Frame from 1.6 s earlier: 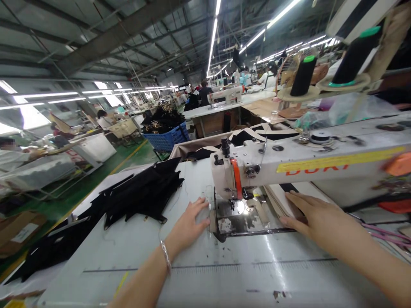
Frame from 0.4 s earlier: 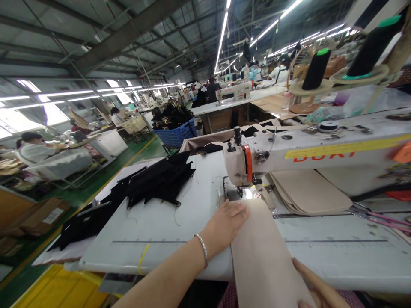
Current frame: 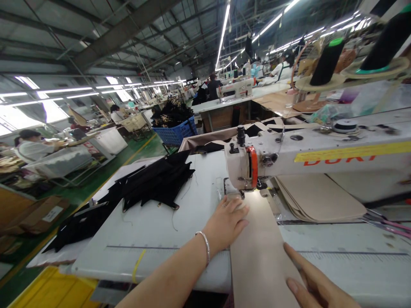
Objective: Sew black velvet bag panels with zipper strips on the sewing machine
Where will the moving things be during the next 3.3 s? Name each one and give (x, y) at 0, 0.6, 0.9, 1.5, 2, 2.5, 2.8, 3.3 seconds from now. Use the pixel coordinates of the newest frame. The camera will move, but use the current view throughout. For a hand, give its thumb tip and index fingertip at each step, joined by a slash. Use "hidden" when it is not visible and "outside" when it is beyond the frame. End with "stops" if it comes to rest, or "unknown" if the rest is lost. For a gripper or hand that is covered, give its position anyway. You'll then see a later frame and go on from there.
beige panel with black stripe: (262, 257) (260, 249) (253, 238) (253, 244) (262, 260) (267, 261) (273, 259) (275, 262)
black velvet zipper panel: (159, 182) (159, 182) (161, 179) (158, 192) (193, 256) (215, 258) (230, 256) (232, 255)
left hand: (248, 223)/(251, 209) (234, 209)/(239, 202) (159, 180)/(158, 175) (156, 180)/(161, 170) (211, 198)/(208, 195) (230, 202)/(232, 203) (238, 202)/(240, 201) (239, 201)/(243, 197)

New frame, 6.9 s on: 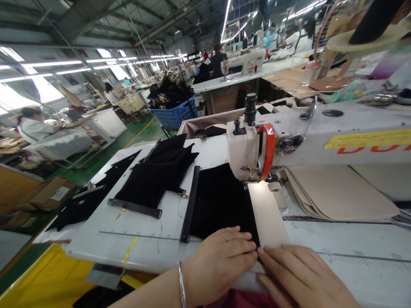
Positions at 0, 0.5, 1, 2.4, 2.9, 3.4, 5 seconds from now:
beige panel with black stripe: (268, 214) (261, 196) (259, 188) (259, 185) (268, 141) (278, 99) hidden
black velvet zipper panel: (222, 204) (219, 185) (216, 169) (214, 161) (215, 139) (216, 121) hidden
beige panel with black stripe: (340, 192) (340, 192) (340, 192) (340, 192) (340, 192) (340, 192) (268, 260)
left hand: (253, 270)/(262, 262) (247, 234)/(253, 228) (242, 206)/(249, 205) (235, 191)/(244, 191) unknown
right hand: (272, 281)/(260, 258) (262, 252)/(255, 231) (258, 225)/(252, 207) (255, 211)/(248, 195) (259, 207)/(250, 192) (290, 216)/(282, 196) unknown

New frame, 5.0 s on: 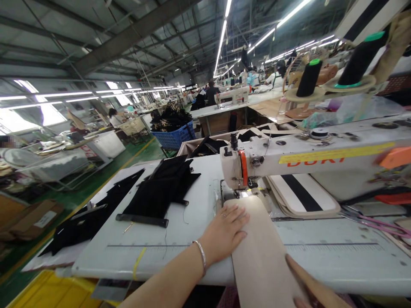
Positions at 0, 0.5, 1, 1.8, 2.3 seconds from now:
beige panel with black stripe: (260, 257) (254, 249) (255, 251) (258, 253) (266, 258)
black velvet zipper panel: (150, 198) (150, 198) (150, 198) (215, 252) (223, 257)
left hand: (246, 236)/(251, 218) (240, 219)/(247, 209) (213, 201)/(217, 194) (220, 241)/(225, 230) (230, 208)/(234, 205)

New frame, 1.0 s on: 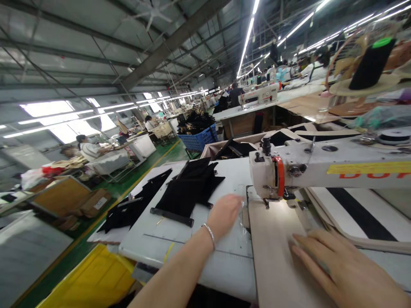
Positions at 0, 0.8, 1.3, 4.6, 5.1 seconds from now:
beige panel with black stripe: (290, 272) (293, 275) (304, 284) (290, 233) (286, 219)
black velvet zipper panel: (181, 197) (241, 262) (250, 270) (244, 217) (244, 204)
left hand: (239, 207)/(243, 200) (248, 252)/(253, 240) (258, 217)/(263, 214) (277, 280)/(285, 277) (274, 249)/(281, 247)

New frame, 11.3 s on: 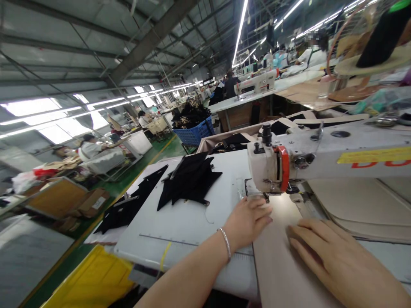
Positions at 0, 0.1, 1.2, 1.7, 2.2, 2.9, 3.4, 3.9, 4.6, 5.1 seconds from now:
beige panel with black stripe: (289, 261) (282, 257) (281, 256) (280, 259) (291, 272) (292, 271) (297, 271) (296, 267) (305, 273) (305, 274)
black velvet zipper panel: (189, 178) (189, 178) (187, 207) (188, 190) (213, 222) (211, 226) (234, 266) (235, 261) (251, 262) (252, 262)
stack of black velvet panels: (186, 191) (186, 191) (161, 221) (178, 203) stops
left hand: (268, 219)/(271, 208) (245, 202)/(248, 195) (188, 225)/(196, 206) (185, 187)/(185, 178) (220, 250)/(228, 241) (217, 191)/(210, 184) (254, 215)/(255, 208) (253, 215)/(253, 211) (262, 204)/(262, 205) (262, 204)/(265, 206)
right hand: (299, 256)/(291, 241) (288, 246)/(280, 226) (284, 241)/(276, 217) (282, 239)/(275, 215) (279, 228)/(269, 212) (281, 228)/(270, 212) (282, 228)/(271, 212) (281, 230)/(272, 213) (279, 230)/(270, 211) (278, 232)/(271, 211)

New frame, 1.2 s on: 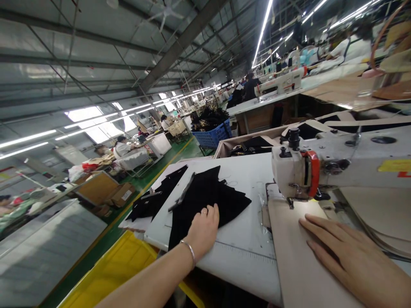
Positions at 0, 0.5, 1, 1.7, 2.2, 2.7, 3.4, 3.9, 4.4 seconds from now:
beige panel with black stripe: (308, 265) (308, 268) (321, 282) (322, 281) (329, 282) (327, 278) (339, 285) (339, 287) (340, 292)
black velvet zipper panel: (209, 204) (209, 188) (235, 219) (230, 225) (255, 266) (257, 262) (274, 265) stops
stack of black velvet panels: (189, 212) (205, 198) stops
left hand: (209, 220)/(218, 204) (206, 185)/(207, 177) (242, 247)/(250, 240) (238, 192)/(230, 184) (277, 219)/(279, 212) (276, 219)/(276, 215) (286, 208)/(287, 210) (287, 209)/(291, 211) (295, 228)/(303, 221)
right hand: (312, 250)/(303, 224) (311, 248)/(302, 221) (307, 235)/(295, 217) (309, 235)/(296, 218) (310, 236)/(297, 218) (310, 237)/(298, 219) (306, 237)/(297, 216) (305, 239)/(297, 216) (307, 238)/(300, 219)

